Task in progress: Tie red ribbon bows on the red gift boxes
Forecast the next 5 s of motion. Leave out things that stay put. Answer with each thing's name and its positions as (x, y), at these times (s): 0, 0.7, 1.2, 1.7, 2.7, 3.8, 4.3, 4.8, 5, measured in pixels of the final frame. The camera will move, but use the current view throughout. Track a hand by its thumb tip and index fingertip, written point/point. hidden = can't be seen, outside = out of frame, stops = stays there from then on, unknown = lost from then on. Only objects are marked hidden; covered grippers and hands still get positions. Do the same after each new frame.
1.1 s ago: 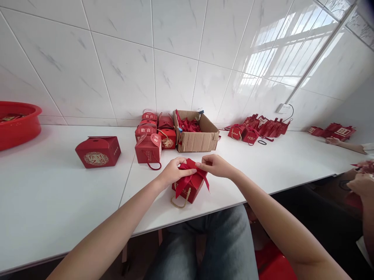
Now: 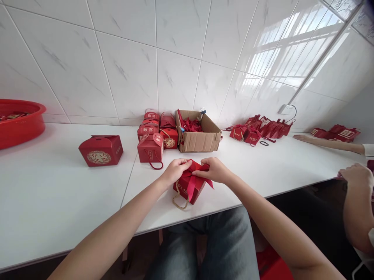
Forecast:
red gift box with bow and gold rope handle: (191, 184) (190, 185) (189, 187) (190, 187) (196, 193) (257, 142) stops
red gift box with white label and red cord handle: (151, 149) (151, 149) (151, 149) (151, 149) (151, 149) (155, 145) (191, 159) stops
dark red gift box with round gold emblem: (102, 151) (102, 151) (102, 151) (102, 151) (102, 151) (102, 151) (102, 151) (144, 154) (154, 155)
left hand: (196, 160)/(189, 169) (199, 171)/(192, 171) (197, 164)/(185, 172) (200, 174)/(181, 171) (191, 161)/(190, 164) (163, 152)/(134, 135) (163, 151)/(141, 130) unknown
right hand: (193, 173)/(210, 169) (200, 162)/(212, 171) (200, 160)/(212, 169) (203, 159)/(215, 169) (206, 209)/(199, 166) (233, 169)/(235, 166) stops

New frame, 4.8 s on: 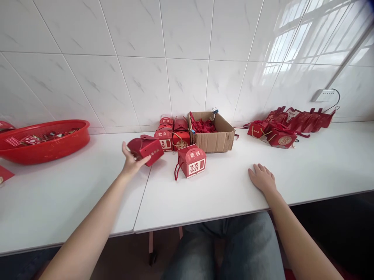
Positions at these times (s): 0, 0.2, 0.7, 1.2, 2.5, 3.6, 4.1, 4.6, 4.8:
red gift box with white label and red cord handle: (192, 161) (192, 161) (192, 161) (192, 161) (200, 163) (188, 161) (187, 167) (183, 155) (183, 150)
dark red gift box with round gold emblem: (159, 156) (168, 156) (160, 154) stops
long red satin ribbon: hidden hidden hidden hidden hidden (196, 153) (201, 156) (209, 159) (214, 161)

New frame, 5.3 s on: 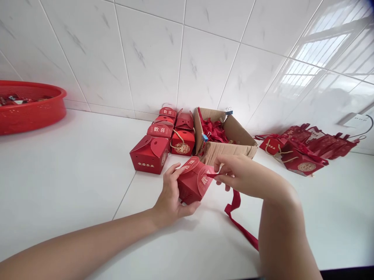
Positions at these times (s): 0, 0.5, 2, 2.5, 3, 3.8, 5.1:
red gift box with white label and red cord handle: (195, 180) (196, 185) (197, 186) (198, 185) (198, 186) stops
long red satin ribbon: (234, 204) (238, 201) (240, 199) (239, 197) (237, 197) (235, 198) (220, 203)
left hand: (198, 201)/(185, 167) (194, 197)/(188, 173) (194, 199)/(189, 175) (194, 199)/(190, 175) (194, 199)/(190, 175) (193, 198)/(190, 175) (188, 194)/(188, 178)
right hand: (219, 177)/(219, 176) (215, 178)/(231, 188) (214, 174)/(229, 184) (213, 172)/(227, 181) (214, 170)/(227, 181) (212, 174)/(227, 185) (207, 177)/(207, 176)

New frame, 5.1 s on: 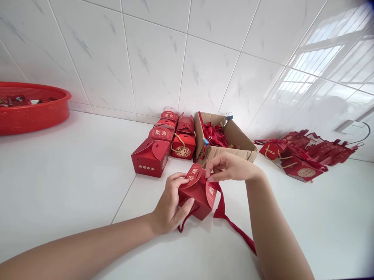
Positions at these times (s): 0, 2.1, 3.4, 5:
red gift box with white label and red cord handle: (198, 193) (214, 190) (209, 191) (209, 191)
long red satin ribbon: (221, 208) (301, 206) (228, 182) (213, 147)
left hand: (189, 199)/(190, 182) (208, 176)/(197, 168) (201, 165)/(197, 163) (183, 72)/(188, 73)
right hand: (209, 182)/(208, 180) outside (210, 162)/(205, 150) unknown

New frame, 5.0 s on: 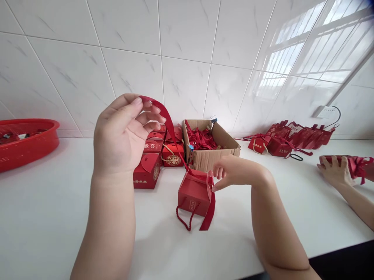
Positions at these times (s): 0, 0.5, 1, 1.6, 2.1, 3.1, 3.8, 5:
red gift box with white label and red cord handle: (195, 194) (195, 194) (195, 194) (195, 194) (195, 194) (193, 194) (192, 198) (175, 189)
long red satin ribbon: (180, 156) (174, 157) (173, 158) (174, 166) (181, 164) (214, 179) (216, 187) (203, 163)
left hand: (144, 104)/(146, 106) (122, 104)/(122, 112) (122, 99)/(127, 103) (157, 115)/(152, 110) (172, 122)/(170, 122) (197, 174)/(200, 175) (200, 180)/(196, 181) (165, 106)/(168, 108)

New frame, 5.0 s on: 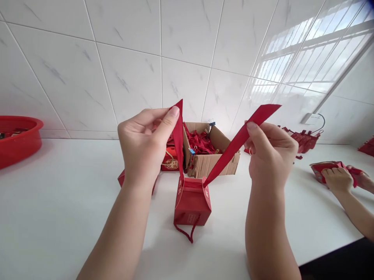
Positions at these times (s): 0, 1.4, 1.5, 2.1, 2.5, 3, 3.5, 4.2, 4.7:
red gift box with white label and red cord handle: (192, 203) (198, 224) stops
long red satin ribbon: (215, 171) (227, 174) (228, 175) (229, 175) (233, 184) (214, 160) (215, 154) (205, 165) (207, 165)
left hand: (178, 111)/(179, 113) (198, 107)/(195, 107) (199, 107)/(196, 109) (200, 109)/(197, 105) (221, 123)/(216, 122) (229, 139)/(218, 116) (217, 158)/(218, 156) (201, 160)/(207, 152) (200, 165)/(211, 150)
right hand: (253, 124)/(245, 129) (250, 128)/(246, 130) (250, 130)/(248, 131) (248, 130)/(245, 134) (239, 134)/(232, 139) (221, 149)/(211, 152) (224, 150)/(217, 150) (210, 165)/(207, 171) (211, 163)/(208, 170)

